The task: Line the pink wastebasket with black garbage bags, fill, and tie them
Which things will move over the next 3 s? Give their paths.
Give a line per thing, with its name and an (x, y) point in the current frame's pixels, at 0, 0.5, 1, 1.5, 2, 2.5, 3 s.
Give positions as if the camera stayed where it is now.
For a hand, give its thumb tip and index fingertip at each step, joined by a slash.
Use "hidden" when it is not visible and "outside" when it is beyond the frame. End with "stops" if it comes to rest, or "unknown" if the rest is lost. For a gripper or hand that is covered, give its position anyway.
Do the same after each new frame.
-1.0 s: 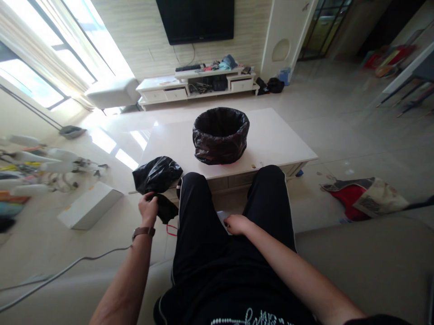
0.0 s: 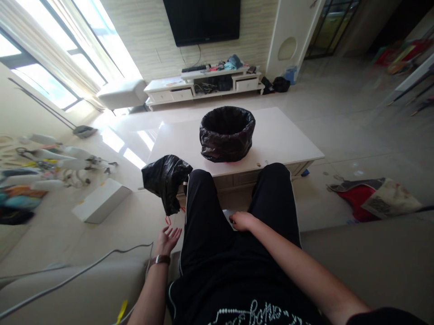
black garbage bag with red drawstring: (166, 178) (166, 178) (167, 177) (165, 181) (166, 181) (169, 181) (160, 185)
left hand: (171, 228)/(171, 225) (166, 218)/(171, 215) (174, 205)/(170, 202) (155, 201)/(153, 204) (153, 205)/(150, 205) (174, 213)/(173, 209) (168, 211)/(159, 200)
right hand: (232, 226)/(232, 225) (234, 226)/(233, 226) (233, 226)/(232, 226) (203, 211)/(201, 208) (178, 201)/(175, 199) (183, 200)/(182, 201) (179, 218)/(168, 213)

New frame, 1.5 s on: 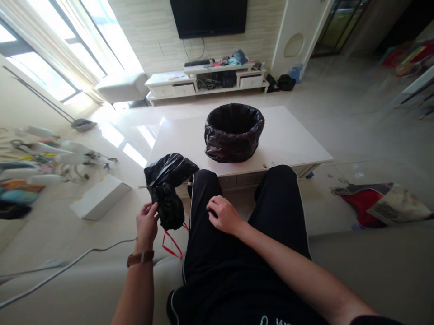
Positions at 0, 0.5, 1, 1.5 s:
left hand: (158, 203)/(155, 205) (156, 209)/(154, 208) (177, 216)/(176, 211) (172, 214)/(163, 202)
right hand: (209, 215)/(206, 212) (182, 203)/(179, 202) (188, 203)/(186, 204) (183, 222)/(172, 216)

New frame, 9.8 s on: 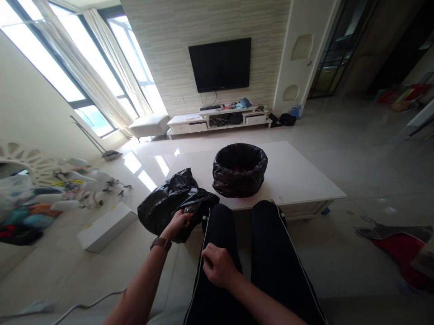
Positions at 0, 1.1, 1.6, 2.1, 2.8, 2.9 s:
black garbage bag with red drawstring: (174, 202) hidden hidden (173, 193) (176, 179) (180, 179)
clear plastic bottle: hidden hidden hidden (167, 220) (174, 176) (175, 176)

